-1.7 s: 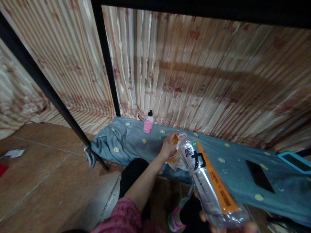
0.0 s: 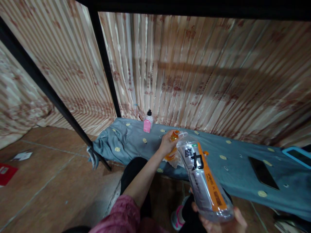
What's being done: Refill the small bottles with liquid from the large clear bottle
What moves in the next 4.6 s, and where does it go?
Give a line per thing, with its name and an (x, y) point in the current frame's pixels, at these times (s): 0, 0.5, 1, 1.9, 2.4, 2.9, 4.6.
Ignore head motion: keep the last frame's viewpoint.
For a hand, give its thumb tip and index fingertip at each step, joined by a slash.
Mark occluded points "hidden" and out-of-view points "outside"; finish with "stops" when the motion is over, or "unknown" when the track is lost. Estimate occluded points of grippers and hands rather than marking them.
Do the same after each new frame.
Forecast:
large clear bottle with orange label: (203, 178) hidden hidden (158, 166) (148, 143) (144, 134) (144, 136)
white tissue: (176, 162) (176, 162) (176, 162) (176, 162) (176, 162) (176, 162) (179, 168)
left hand: (180, 138)/(180, 134) (180, 138)/(180, 133) (179, 140)/(177, 129) (153, 149)/(154, 147) (156, 140)/(140, 126) (152, 135)/(135, 122) (176, 149)/(166, 134)

